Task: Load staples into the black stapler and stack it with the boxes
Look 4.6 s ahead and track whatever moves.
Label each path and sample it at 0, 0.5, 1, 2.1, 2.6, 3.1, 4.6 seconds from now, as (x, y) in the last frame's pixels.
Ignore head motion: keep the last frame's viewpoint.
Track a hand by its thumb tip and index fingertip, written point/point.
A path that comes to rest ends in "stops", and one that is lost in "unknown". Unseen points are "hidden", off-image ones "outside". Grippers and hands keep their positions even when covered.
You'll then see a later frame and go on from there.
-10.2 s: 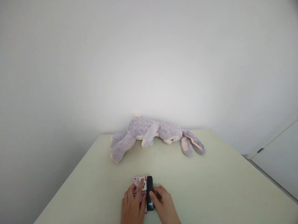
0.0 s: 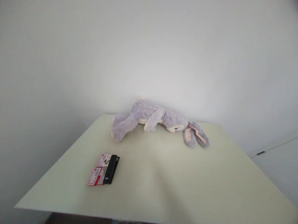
black stapler: (112, 169) (114, 170) (147, 168) (161, 167) stops
red and white staple box with staples picture: (101, 176) (101, 176) (101, 176) (101, 176) (101, 176) (101, 176) (151, 189)

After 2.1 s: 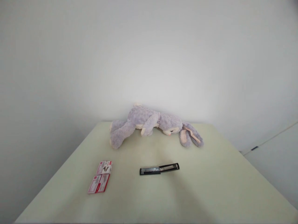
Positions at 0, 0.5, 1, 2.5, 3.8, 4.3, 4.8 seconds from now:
black stapler: (159, 169) (159, 169) (159, 169) (159, 169) (161, 172) (164, 176) (164, 176)
red and white staple box with staples picture: (103, 183) (103, 183) (103, 183) (151, 193) (156, 194) stops

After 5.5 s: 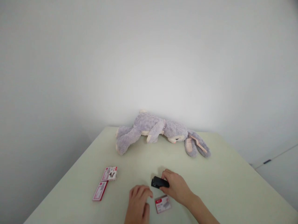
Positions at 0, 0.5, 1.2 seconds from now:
black stapler: (160, 183) (166, 189) (162, 190)
red and white staple box with staples picture: (162, 204) (151, 195) (154, 196)
pink-bordered white staple box: (100, 191) (100, 191) (108, 197)
left hand: (151, 203)/(158, 197) (145, 208)/(153, 187) (110, 200)/(109, 185)

